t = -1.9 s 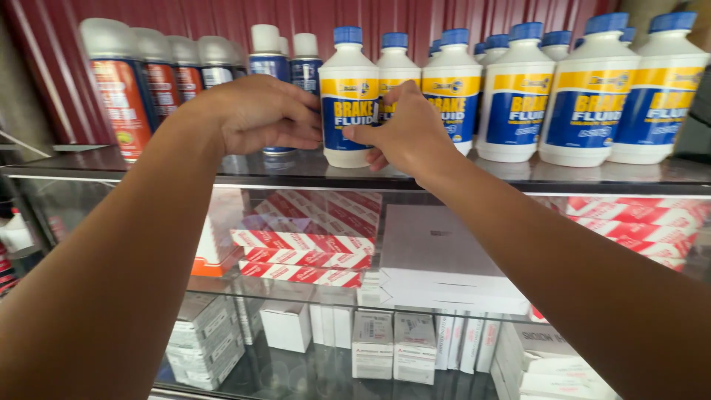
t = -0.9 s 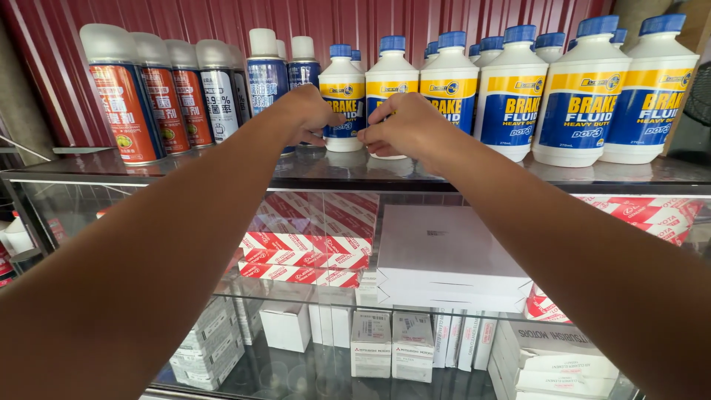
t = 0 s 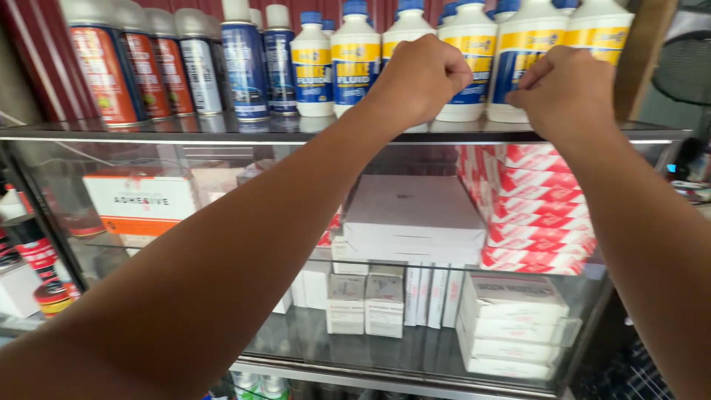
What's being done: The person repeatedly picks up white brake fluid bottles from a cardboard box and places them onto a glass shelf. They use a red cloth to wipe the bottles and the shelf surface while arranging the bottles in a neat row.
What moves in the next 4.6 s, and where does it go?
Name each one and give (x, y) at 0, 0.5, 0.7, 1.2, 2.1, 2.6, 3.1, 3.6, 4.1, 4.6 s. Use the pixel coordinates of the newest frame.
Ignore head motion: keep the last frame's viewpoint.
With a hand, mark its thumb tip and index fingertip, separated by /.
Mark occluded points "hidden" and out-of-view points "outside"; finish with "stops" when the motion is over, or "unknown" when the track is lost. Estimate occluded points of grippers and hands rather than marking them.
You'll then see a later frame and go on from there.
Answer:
left hand: (463, 77)/(458, 81) (494, 93)/(489, 87) (493, 95)/(487, 87) (334, 156)/(340, 139) outside unknown
right hand: (506, 101)/(524, 92) (509, 111)/(517, 101) (504, 105)/(514, 91) (361, 148)/(362, 136) outside unknown

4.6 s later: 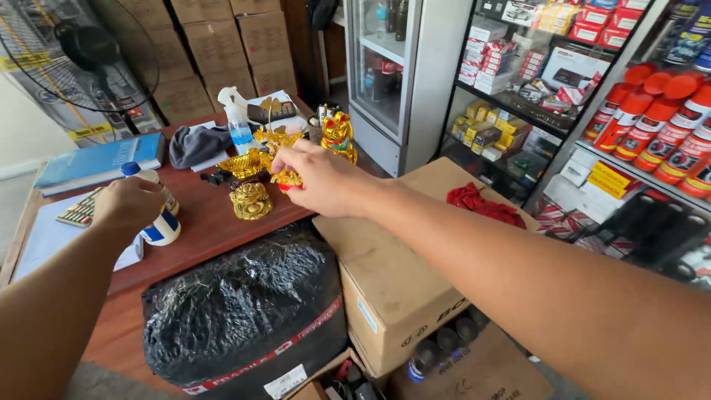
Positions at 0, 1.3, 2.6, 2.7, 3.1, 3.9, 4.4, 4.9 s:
white brake fluid bottle with blue cap: (150, 187) (170, 198) outside outside outside outside outside hidden
white brake fluid bottle with blue cap: (157, 220) (160, 216) outside outside outside outside outside hidden
left hand: (167, 198)/(163, 196) (178, 216)/(182, 188) outside/(590, 347) outside/(674, 376) outside outside outside unknown
right hand: (296, 190)/(284, 171) (147, 231)/(181, 191) outside outside outside outside outside unknown

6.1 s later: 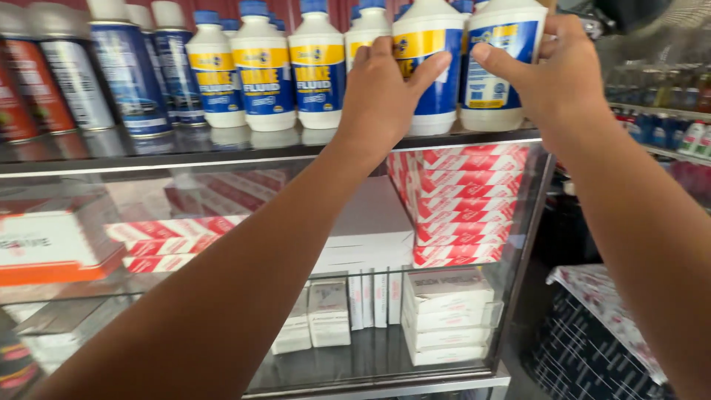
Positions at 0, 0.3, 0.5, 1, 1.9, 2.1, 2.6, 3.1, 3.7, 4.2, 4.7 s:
white brake fluid bottle with blue cap: (216, 72) (216, 72) (216, 72) (216, 72) (216, 72) (216, 72) (216, 72) (215, 66) (234, 67) (371, 63) (383, 64)
white brake fluid bottle with blue cap: (428, 61) (440, 54) stops
left hand: (452, 58)/(391, 39) (464, 84)/(398, 39) (467, 82)/(399, 44) (451, 98)/(409, 75) (457, 104)/(414, 87) (455, 108)/(417, 91) (300, 47)/(283, 45) (244, 105)/(216, 92) (264, 117)/(240, 114) (394, 111)/(351, 98) (307, 48)/(270, 60)
right hand: (484, 53)/(530, 28) (486, 89)/(533, 51) (500, 90)/(535, 58) (507, 100)/(529, 69) (510, 108)/(531, 67) (511, 110)/(523, 72) (433, 49)/(455, 15) (267, 113)/(278, 77) (316, 81)/(322, 49) (430, 105)/(522, 2) (385, 110)/(478, 11)

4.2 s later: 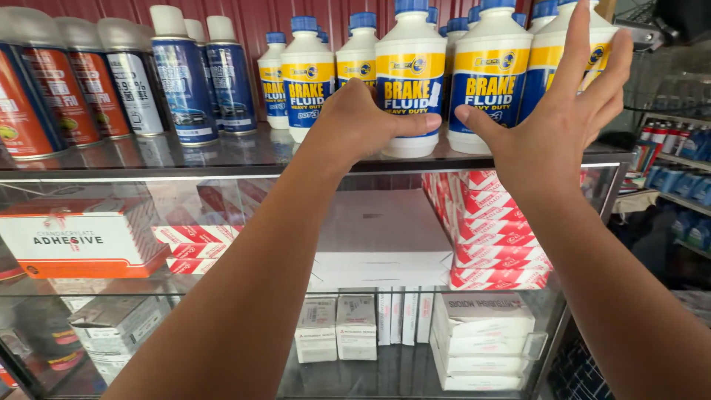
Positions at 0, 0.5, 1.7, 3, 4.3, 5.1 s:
white brake fluid bottle with blue cap: (308, 81) (309, 85) (357, 81) stops
white brake fluid bottle with blue cap: (274, 82) (274, 82) (274, 82) (265, 85) (291, 86) (294, 85)
left hand: (432, 127)/(387, 113) (345, 63)/(307, 74) (377, 113)/(345, 99) (289, 118)/(259, 114) (308, 135)/(297, 110) (301, 89)/(308, 97)
right hand: (468, 121)/(576, 21) (422, 126)/(527, 29) (389, 136)/(499, 35) (349, 126)/(437, 20) (349, 126)/(438, 19) (355, 128)/(436, 21)

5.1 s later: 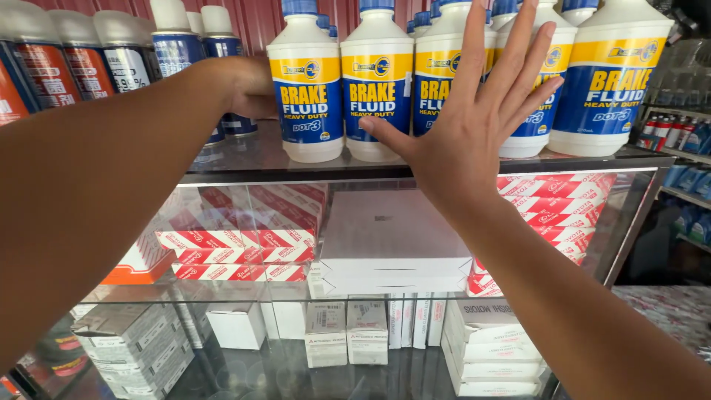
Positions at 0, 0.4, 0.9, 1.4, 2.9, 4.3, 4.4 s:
blue spray can with white cap: (183, 64) (183, 64) (183, 64) (183, 64) (195, 81) (197, 103) (194, 103)
left hand: (313, 85)/(320, 93) (287, 99)/(312, 94) (305, 75)/(308, 76) (300, 82)/(302, 91) (224, 126)/(199, 123) (224, 143)/(203, 129) (220, 143)/(197, 130)
right hand: (377, 131)/(478, 10) (371, 127)/(476, 10) (378, 131)/(462, 16) (384, 133)/(476, 25) (208, 183)/(230, 176) (222, 176)/(237, 149) (223, 176)/(236, 152)

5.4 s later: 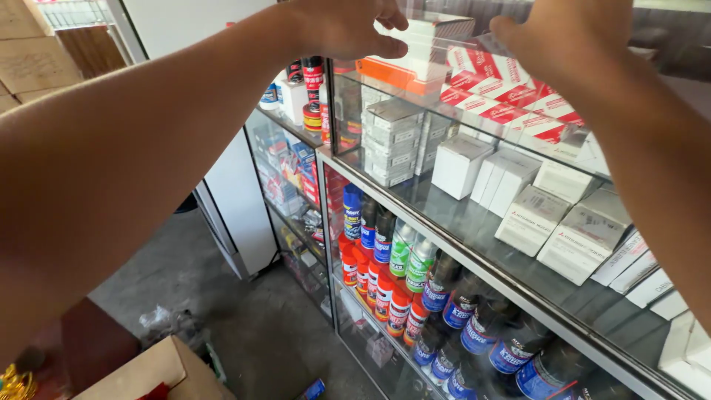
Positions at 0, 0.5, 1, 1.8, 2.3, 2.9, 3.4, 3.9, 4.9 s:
red cloth: hidden (166, 397) (166, 397) (166, 397) (166, 397) outside (182, 347) (236, 242) (269, 203)
left hand: (395, 50)/(392, 20) (360, 91)/(355, 58) (356, 102)/(353, 76) (272, 173)/(278, 161) (159, 233)/(173, 235) outside (214, 325)/(220, 321) (253, 214)/(257, 210) (291, 154)/(313, 179)

